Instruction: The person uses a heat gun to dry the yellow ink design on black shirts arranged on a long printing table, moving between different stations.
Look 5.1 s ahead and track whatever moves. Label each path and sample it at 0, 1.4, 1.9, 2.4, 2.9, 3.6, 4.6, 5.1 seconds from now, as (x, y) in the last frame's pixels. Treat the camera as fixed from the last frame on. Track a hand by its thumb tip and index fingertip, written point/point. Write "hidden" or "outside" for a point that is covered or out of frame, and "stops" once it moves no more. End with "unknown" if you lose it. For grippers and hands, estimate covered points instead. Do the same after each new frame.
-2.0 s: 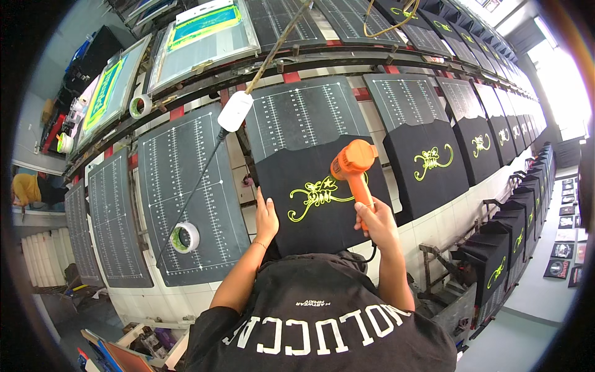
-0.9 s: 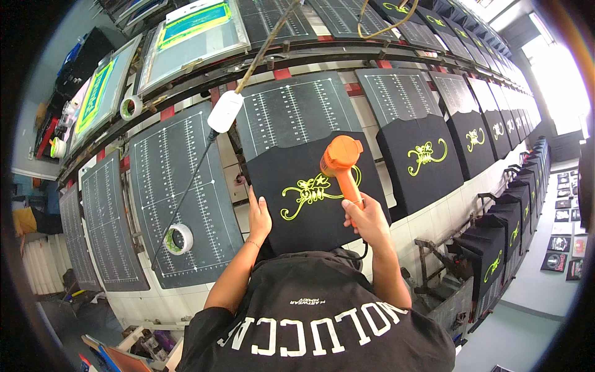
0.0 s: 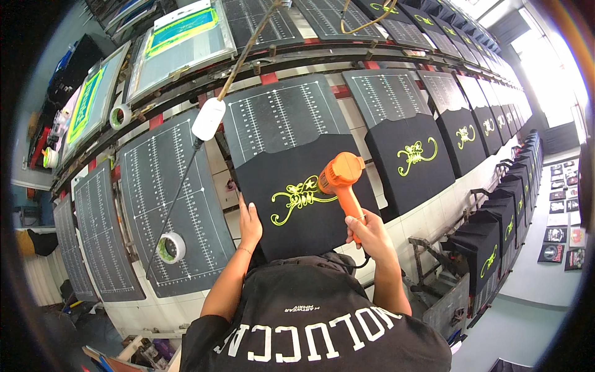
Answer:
orange heat gun: (342, 179) (299, 173) (318, 180) (326, 189) (329, 193) (327, 193) (312, 195) (300, 195)
left hand: (251, 205)/(241, 193) (249, 204)/(243, 193) (251, 204)/(244, 193) (254, 203)/(242, 192) (262, 61)/(233, 36) (265, 234)/(253, 211) (265, 251)/(250, 215) (265, 252)/(249, 215)
right hand: (348, 217)/(347, 218) (312, 212)/(314, 211) (328, 219)/(329, 219) (332, 227)/(333, 231) (333, 234)/(334, 240) (332, 231)/(331, 236) (317, 235)/(319, 238) (312, 234)/(313, 238)

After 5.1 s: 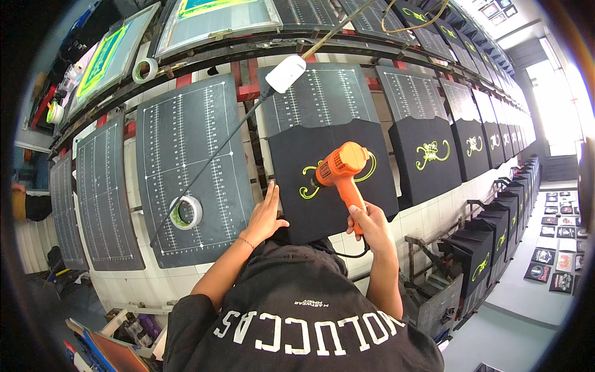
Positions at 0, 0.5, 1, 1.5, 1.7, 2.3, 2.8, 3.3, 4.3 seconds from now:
orange heat gun: (343, 168) (345, 159) (331, 155) (323, 159) (323, 160) (340, 156) (356, 172) (342, 171) (331, 188)
right hand: (351, 207)/(348, 211) (350, 196)/(349, 203) (340, 191)/(340, 196) (333, 199)/(333, 200) (333, 200)/(333, 200) (348, 193)/(347, 197) (360, 210)/(359, 214) (347, 211)/(347, 213) (339, 231)/(339, 231)

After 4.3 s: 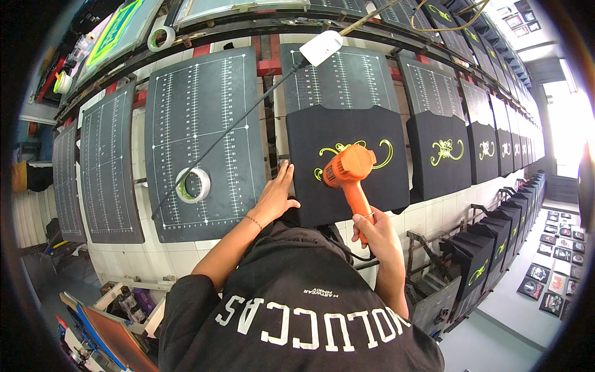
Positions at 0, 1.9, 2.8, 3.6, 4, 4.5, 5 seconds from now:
orange heat gun: (350, 171) (346, 169) (346, 143) (387, 151) (392, 139) (453, 194) (492, 248)
black power cord: (224, 134) (224, 134) (224, 134) (221, 112) (104, 135) (303, 197) (453, 215)
left hand: (298, 206)/(290, 165) (294, 190)/(286, 167) (295, 186)/(289, 164) (185, 156)/(178, 162) (130, 226)/(128, 231) (300, 246)/(288, 247) (446, 244)/(441, 243)
right hand: (354, 216)/(353, 216) (355, 214)/(354, 214) (351, 184)/(350, 185) (379, 188)/(374, 190) (382, 177)/(375, 181) (444, 219)/(436, 216) (480, 258)/(478, 254)

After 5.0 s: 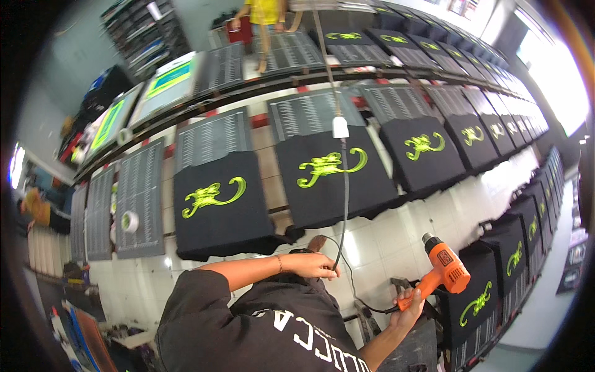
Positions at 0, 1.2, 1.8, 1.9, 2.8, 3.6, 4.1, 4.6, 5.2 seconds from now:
orange heat gun: (443, 268) (497, 320) (485, 326) (485, 327) (483, 324) (480, 329) (479, 328) (479, 325) (480, 320)
black power cord: (342, 237) (533, 213) (546, 246) (544, 252) (535, 285) stops
left hand: (331, 276)/(333, 276) (548, 155)/(546, 166) (563, 199)/(560, 202) (563, 202)/(561, 206) (487, 288)/(492, 293) (488, 287)/(492, 292) (489, 287)/(492, 292) (489, 284)/(493, 287) (488, 279)/(482, 277)
right hand: (416, 289)/(418, 283) (493, 313)/(486, 311) (488, 313)/(480, 311) (489, 311)/(480, 309) (487, 308)/(482, 305) (483, 313)/(478, 310) (484, 311)/(477, 308) (484, 307)/(477, 305) (486, 302)/(479, 299)

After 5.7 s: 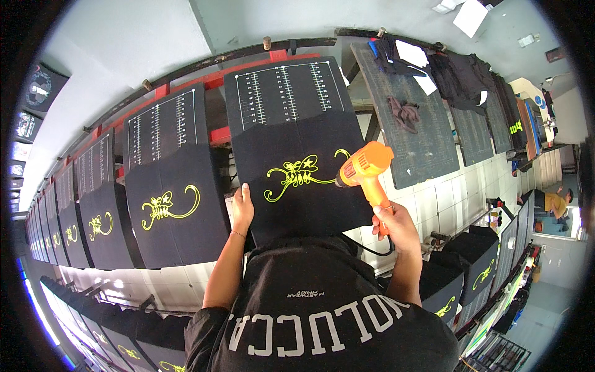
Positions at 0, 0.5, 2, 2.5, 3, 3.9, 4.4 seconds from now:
orange heat gun: (366, 168) (361, 170) (322, 168) (322, 150) (326, 140) (331, 153) (338, 161)
left hand: (244, 184)/(247, 190) (245, 184)/(249, 189) (247, 184)/(250, 190) (247, 184)/(250, 191) (247, 184)/(249, 192) (244, 186)/(246, 187) (251, 202)/(247, 205)
right hand: (375, 206)/(373, 209) (369, 210)/(366, 211) (340, 207)/(340, 207) (336, 188)/(337, 191) (336, 178)/(338, 183) (343, 190)/(342, 195) (346, 201)/(342, 195)

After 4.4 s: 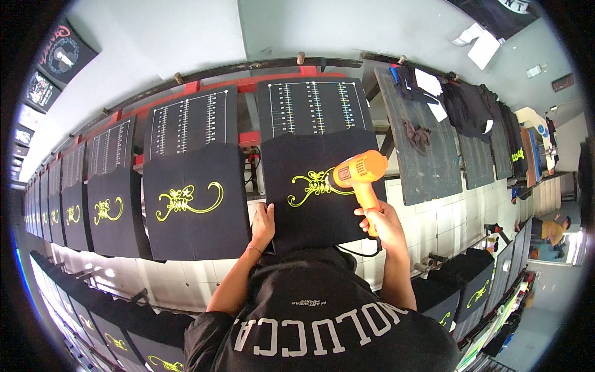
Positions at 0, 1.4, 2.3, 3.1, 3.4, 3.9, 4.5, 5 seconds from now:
orange heat gun: (362, 174) (333, 163) (351, 176) (349, 184) (343, 184) (335, 173) (319, 166) (306, 169)
right hand: (366, 209)/(362, 205) (336, 194)/(335, 189) (354, 207)/(353, 202) (353, 217)/(351, 212) (346, 218)/(344, 213) (339, 208)/(338, 203) (328, 199)/(327, 195) (318, 200)/(319, 200)

